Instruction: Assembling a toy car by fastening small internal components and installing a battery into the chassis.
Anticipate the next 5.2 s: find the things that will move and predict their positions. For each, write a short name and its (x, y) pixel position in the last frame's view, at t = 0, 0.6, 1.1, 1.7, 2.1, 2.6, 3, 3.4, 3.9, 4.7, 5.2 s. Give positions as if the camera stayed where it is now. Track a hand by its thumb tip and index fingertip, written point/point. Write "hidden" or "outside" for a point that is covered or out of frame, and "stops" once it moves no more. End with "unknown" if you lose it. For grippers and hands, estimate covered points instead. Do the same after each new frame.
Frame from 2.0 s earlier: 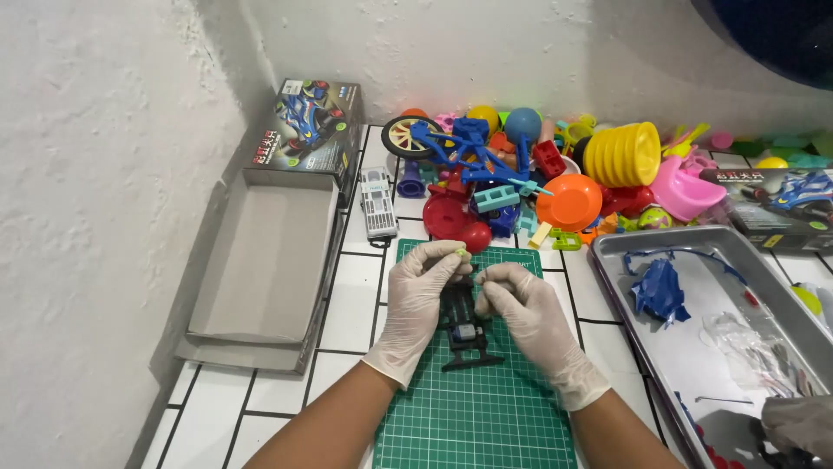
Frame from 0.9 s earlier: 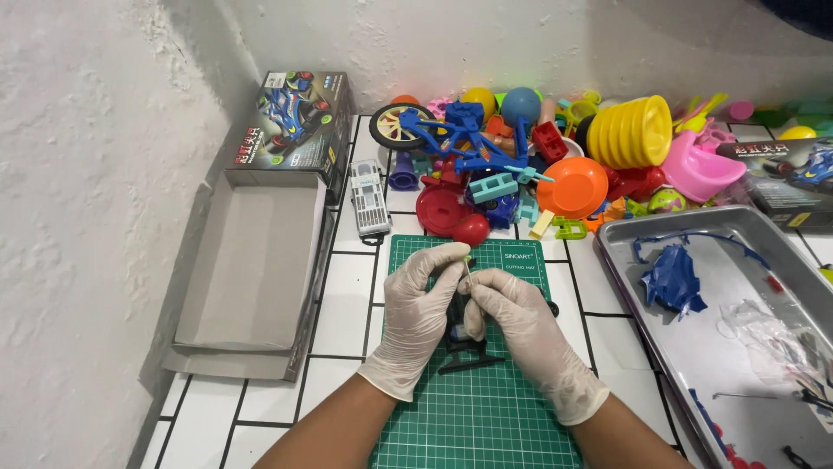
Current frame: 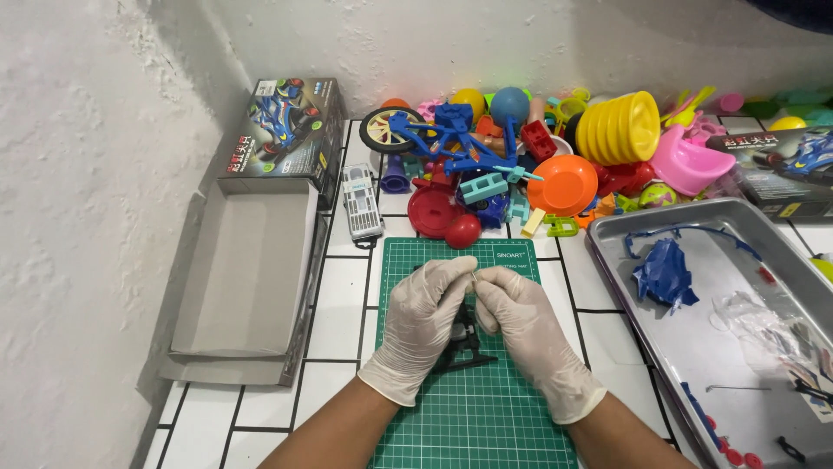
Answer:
small light green gear: (458, 267) (461, 272) (470, 264) (465, 265) (466, 264) (464, 262) (481, 245) (466, 259) (462, 264) (458, 267) (467, 278)
thin metal axle rod: (472, 278) hidden hidden (469, 272) (470, 269) (467, 269) (485, 257) (473, 271) (470, 275) (466, 277) (464, 278)
left hand: (465, 273)/(470, 258) (461, 279)/(446, 219) (467, 277)/(460, 238) (460, 273)/(458, 239) (461, 270)/(460, 244) (464, 273)/(463, 250) (464, 267)/(462, 244) (463, 264)/(459, 254) (468, 271)/(468, 245) (463, 273)/(466, 256) (475, 284)/(475, 270)
right hand: (477, 280)/(465, 291) (474, 284)/(460, 290) (483, 279)/(465, 282) (476, 286)/(463, 270) (480, 282)/(463, 265) (479, 284)/(470, 263) (490, 271)/(482, 248) (482, 278)/(474, 271) (480, 280)/(469, 278) (475, 282)/(464, 287) (472, 287)/(463, 287)

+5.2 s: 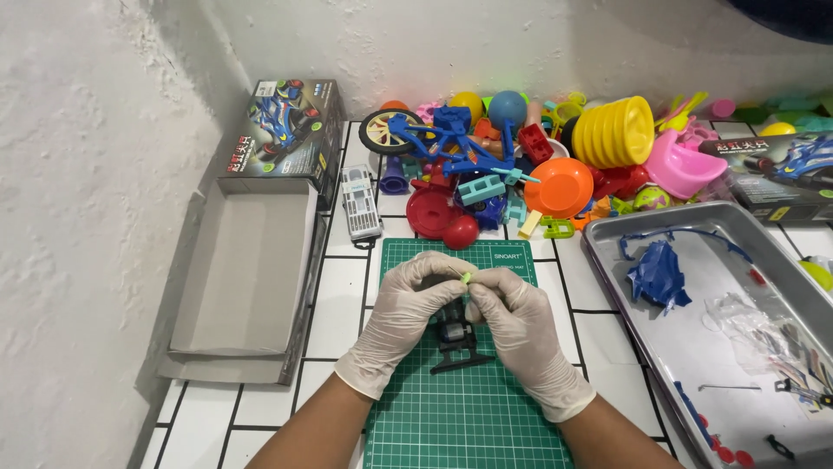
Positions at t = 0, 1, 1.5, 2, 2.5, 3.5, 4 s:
black toy car chassis: (452, 320) (452, 320) (452, 320) (452, 320) (449, 320) (457, 267) (464, 259)
small light green gear: (466, 278) (456, 266) (457, 264) (473, 247) (500, 236) (495, 239) (492, 241)
thin metal axle rod: (463, 278) (459, 279) (462, 277) (479, 259) (502, 247) (503, 261) (500, 247)
left hand: (474, 283)/(474, 270) (462, 269)/(465, 254) (461, 270)/(466, 255) (453, 289)/(464, 262) (434, 323)/(459, 287) (457, 292)/(441, 252) (462, 281)/(442, 246)
right hand: (471, 287)/(462, 286) (464, 294)/(452, 271) (465, 291)/(446, 270) (484, 273)/(470, 251) (503, 258)/(490, 237) (509, 252)/(510, 248) (503, 255)/(512, 251)

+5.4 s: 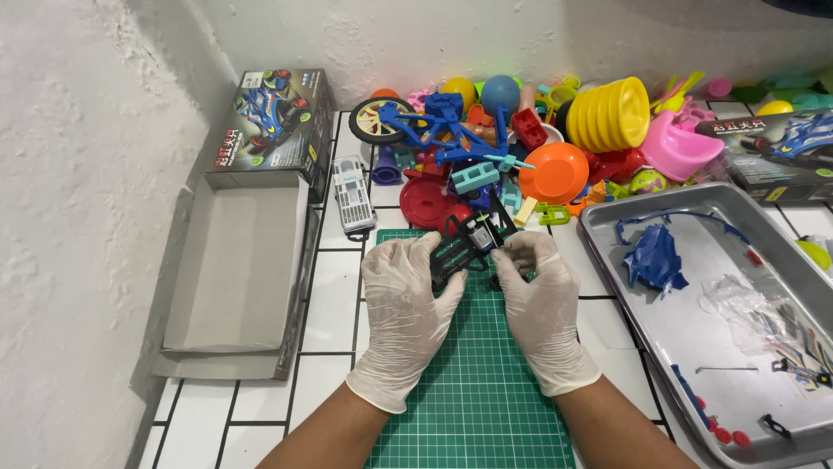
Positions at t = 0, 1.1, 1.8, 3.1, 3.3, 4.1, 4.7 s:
black toy car chassis: (458, 249) (451, 287) (443, 294) (439, 298) (437, 304) (438, 310) (431, 317)
small light green gear: (484, 224) (459, 250) (442, 253) (467, 250) (471, 250) (455, 263) (480, 257)
thin metal axle rod: (492, 237) (473, 257) (460, 257) (474, 263) hidden hidden (471, 267)
left hand: (461, 272)/(439, 237) (456, 271)/(439, 252) (458, 264)/(458, 252) (457, 263)/(451, 250) (465, 265)/(460, 253) (458, 267)/(450, 260) (465, 285)/(459, 271)
right hand: (498, 253)/(506, 242) (488, 265)/(483, 253) (479, 262)/(472, 250) (491, 252)/(488, 244) (472, 269)/(474, 263) (464, 277)/(461, 269) (470, 274)/(470, 261)

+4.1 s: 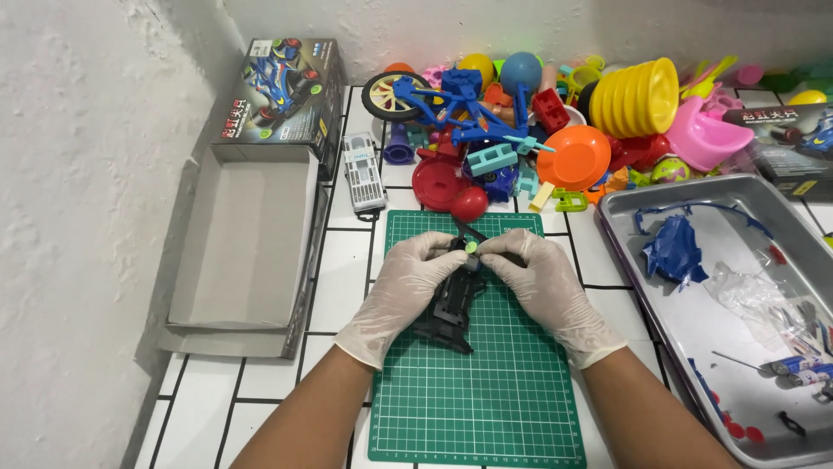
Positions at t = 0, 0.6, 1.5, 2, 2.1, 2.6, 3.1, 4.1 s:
black toy car chassis: (454, 294) (448, 301) (444, 307) (443, 307) (442, 307) (445, 307) (448, 306) (458, 272)
small light green gear: (471, 246) (498, 241) (486, 251) (479, 258) (477, 259) (474, 263) (466, 261) (458, 235)
left hand: (476, 251)/(466, 243) (483, 269)/(476, 255) (482, 279)/(473, 264) (482, 277)/(473, 263) (481, 278)/(472, 262) (486, 280)/(474, 259) (475, 273)/(470, 254) (473, 243)/(468, 216)
right hand: (480, 261)/(477, 252) (487, 259)/(487, 245) (485, 268)/(477, 230) (479, 272)/(469, 240) (480, 270)/(467, 236) (478, 267)/(464, 247) (480, 267)/(467, 240) (494, 252)/(494, 246)

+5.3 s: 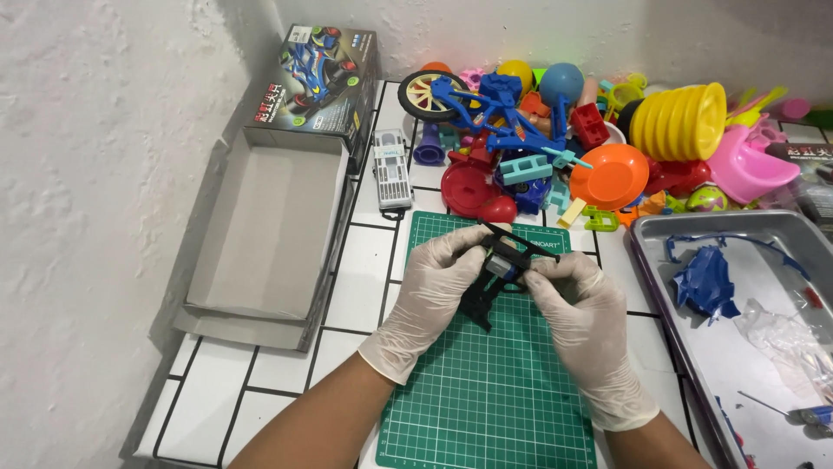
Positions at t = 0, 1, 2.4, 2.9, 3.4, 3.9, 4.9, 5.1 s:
black toy car chassis: (491, 276) (490, 279) (495, 280) (495, 281) (494, 287) (495, 288) (504, 292) (503, 290)
small light green gear: (489, 251) (489, 253) (499, 247) (498, 246) (498, 254) (502, 255) stops
left hand: (491, 248)/(505, 226) (484, 250)/(501, 231) (489, 254)/(501, 219) (493, 257)/(502, 221) (495, 252)/(505, 226) (497, 258)/(505, 226) (511, 274)/(517, 226) (510, 273)/(513, 223)
right hand: (529, 277)/(533, 274) (534, 288)/(538, 285) (547, 272)/(538, 272) (543, 271)/(537, 273) (543, 280)/(540, 280) (544, 281)/(543, 290) (556, 291)/(558, 303) (555, 286)/(556, 293)

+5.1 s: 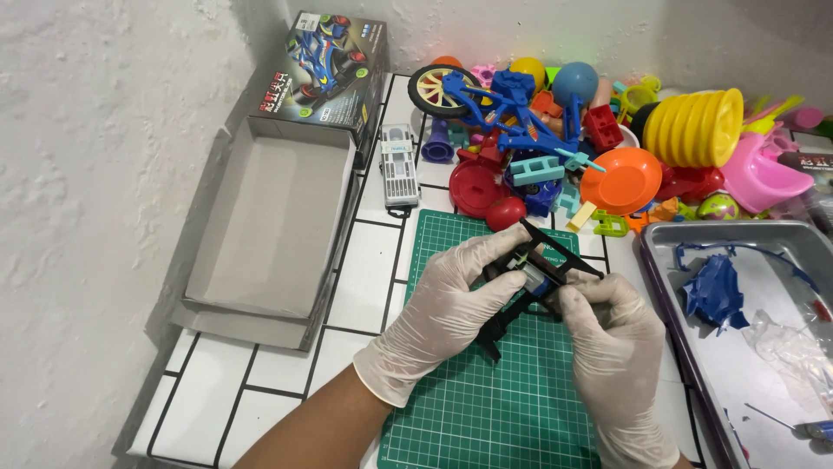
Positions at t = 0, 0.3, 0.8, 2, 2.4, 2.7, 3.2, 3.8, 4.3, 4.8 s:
small light green gear: (522, 259) (513, 256) (511, 256) (513, 254) hidden hidden hidden (510, 251) (506, 252) (506, 245)
thin metal axle rod: (545, 276) (537, 269) (536, 270) (536, 270) (535, 269) (538, 274) (531, 262) (535, 257) (531, 255) (527, 250)
left hand: (523, 278)/(528, 227) (507, 262)/(518, 227) (508, 265)/(515, 223) (512, 259)/(522, 229) (510, 258)/(523, 229) (512, 263)/(525, 227) (502, 255)/(510, 217) (509, 266)/(517, 219) (513, 267)/(521, 227) (514, 260)/(518, 222)
right hand: (566, 293)/(567, 299) (565, 288)/(561, 282) (560, 289)/(554, 282) (560, 292)/(558, 294) (561, 290)/(560, 293) (566, 296)/(569, 298) (557, 282)/(556, 270) (562, 267)/(557, 266) (556, 262)/(557, 261) (545, 263)/(551, 250)

